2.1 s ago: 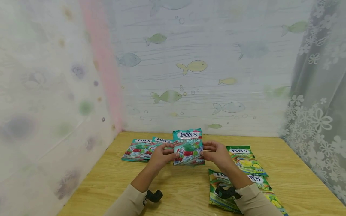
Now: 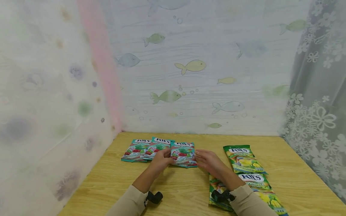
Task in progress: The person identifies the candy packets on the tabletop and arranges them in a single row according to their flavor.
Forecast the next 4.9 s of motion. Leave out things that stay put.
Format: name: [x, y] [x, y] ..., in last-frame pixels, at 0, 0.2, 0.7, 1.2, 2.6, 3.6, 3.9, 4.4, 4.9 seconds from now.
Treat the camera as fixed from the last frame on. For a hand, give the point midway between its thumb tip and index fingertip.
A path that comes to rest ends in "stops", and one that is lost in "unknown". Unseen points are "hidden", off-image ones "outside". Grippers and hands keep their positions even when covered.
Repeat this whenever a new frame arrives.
left hand: [172, 153] [172, 154] [172, 155] [171, 155] [189, 153] [217, 152] [222, 153] [224, 155] [227, 161]
right hand: [195, 151] [195, 151] [192, 153] [192, 154] [214, 147] [243, 141] [247, 142] [257, 146] [256, 150]

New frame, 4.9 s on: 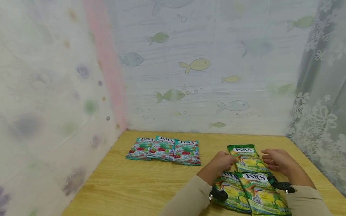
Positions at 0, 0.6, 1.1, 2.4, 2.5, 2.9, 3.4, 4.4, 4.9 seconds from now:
green Fox's tea candy packet: [247, 158] [247, 159] [248, 156] [233, 151] [232, 151] [225, 150] [218, 150] [213, 152] [212, 153]
left hand: [231, 160] [236, 156] [237, 154] [219, 148] [218, 148] [212, 148] [206, 148] [201, 149] [200, 149]
right hand: [261, 150] [260, 150] [258, 147] [242, 144] [241, 144] [235, 144] [227, 145] [221, 148] [220, 149]

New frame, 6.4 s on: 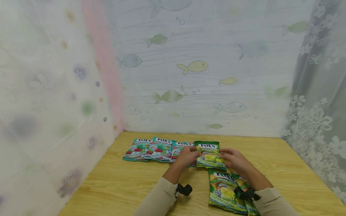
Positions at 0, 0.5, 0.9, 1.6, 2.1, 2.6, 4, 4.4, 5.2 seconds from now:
green Fox's tea candy packet: [225, 191] [225, 191] [225, 191] [225, 191] [225, 191] [228, 192] [228, 186] [229, 177] [235, 152]
left hand: [198, 151] [200, 151] [203, 157] [205, 170] [208, 177] [210, 181] [209, 179] [212, 172] [218, 149]
right hand: [218, 153] [220, 155] [226, 162] [234, 176] [238, 177] [232, 181] [232, 178] [235, 169] [241, 146]

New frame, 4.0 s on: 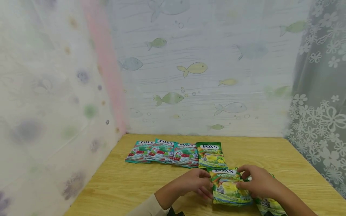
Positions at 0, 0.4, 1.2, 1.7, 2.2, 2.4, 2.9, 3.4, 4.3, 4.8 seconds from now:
green Fox's tea candy packet: [229, 186] [231, 178] [236, 152] [238, 147] [241, 145] [241, 144] [240, 145] [238, 150] [236, 155] [236, 157]
left hand: [211, 179] [213, 172] [219, 149] [225, 143] [228, 141] [227, 141] [226, 141] [224, 146] [225, 152] [226, 157]
right hand: [233, 178] [236, 169] [242, 146] [244, 141] [246, 140] [247, 140] [246, 141] [244, 145] [242, 151] [242, 155]

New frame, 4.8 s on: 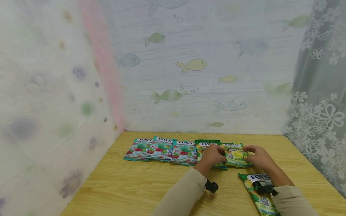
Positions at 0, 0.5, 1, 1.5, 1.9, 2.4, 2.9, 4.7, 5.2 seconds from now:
green Fox's tea candy packet: [262, 194] [262, 194] [262, 194] [262, 194] [262, 194] [262, 194] [262, 194] [268, 190] [264, 183]
left hand: [225, 155] [226, 156] [226, 157] [226, 157] [227, 158] [228, 163] [237, 180] [253, 190] [252, 184]
right hand: [242, 153] [241, 154] [242, 155] [242, 156] [244, 155] [257, 158] [270, 169] unknown

